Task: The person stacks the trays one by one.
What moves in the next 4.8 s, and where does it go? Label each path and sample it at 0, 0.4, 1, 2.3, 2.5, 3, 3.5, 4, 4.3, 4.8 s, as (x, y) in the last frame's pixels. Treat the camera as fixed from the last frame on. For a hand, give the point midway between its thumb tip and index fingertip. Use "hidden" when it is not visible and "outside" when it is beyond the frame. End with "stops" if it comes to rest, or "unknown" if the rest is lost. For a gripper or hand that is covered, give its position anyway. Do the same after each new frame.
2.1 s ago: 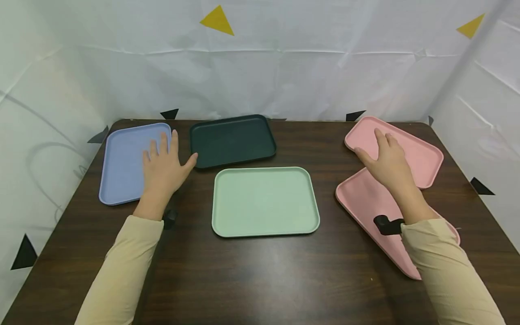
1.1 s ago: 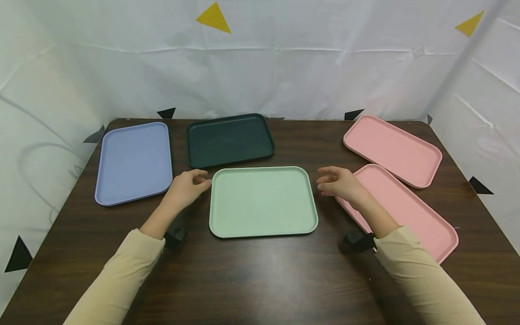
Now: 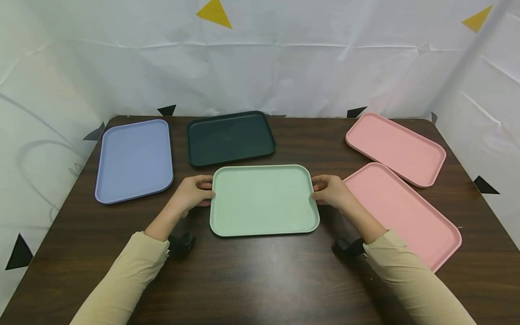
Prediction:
left hand: (219, 184) (222, 183) (228, 179) (202, 154) (197, 150) (192, 152) stops

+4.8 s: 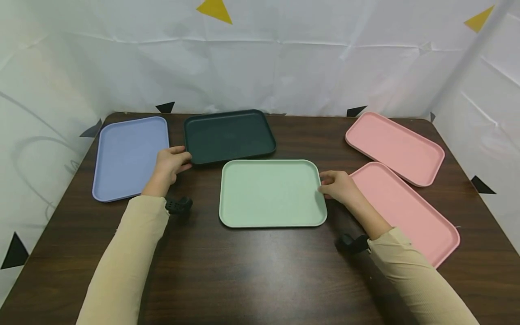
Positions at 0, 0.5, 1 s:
right hand: (317, 181) (321, 171) (322, 153)

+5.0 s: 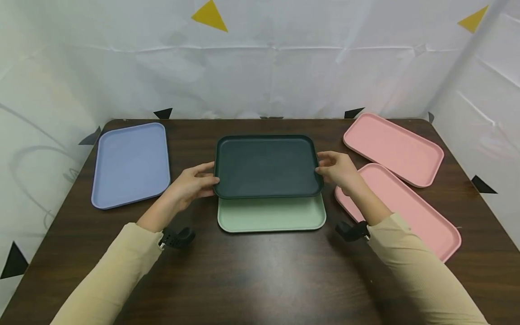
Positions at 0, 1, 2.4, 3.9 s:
dark green tray: (268, 166) (269, 182) (270, 193) (268, 189)
left hand: (221, 170) (223, 181) (224, 187) (223, 181)
right hand: (316, 162) (315, 176) (316, 185) (314, 178)

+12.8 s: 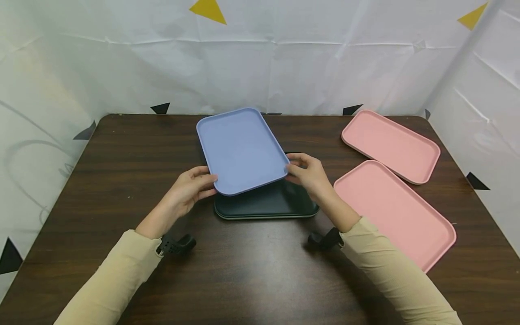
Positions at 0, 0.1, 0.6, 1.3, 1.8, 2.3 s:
blue tray: (243, 151) (243, 151) (249, 150) (255, 171) (253, 181) (255, 182)
left hand: (219, 171) (220, 171) (216, 169) (195, 160) (200, 164) (202, 169)
right hand: (287, 161) (288, 160) (296, 158) (306, 168) stops

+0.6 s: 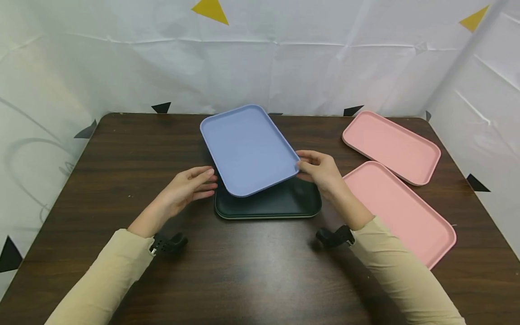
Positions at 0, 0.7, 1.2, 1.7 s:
blue tray: (250, 150) (256, 171) (254, 181) (255, 182)
left hand: (217, 169) (196, 159) (201, 164) (203, 169)
right hand: (297, 159) (307, 168) stops

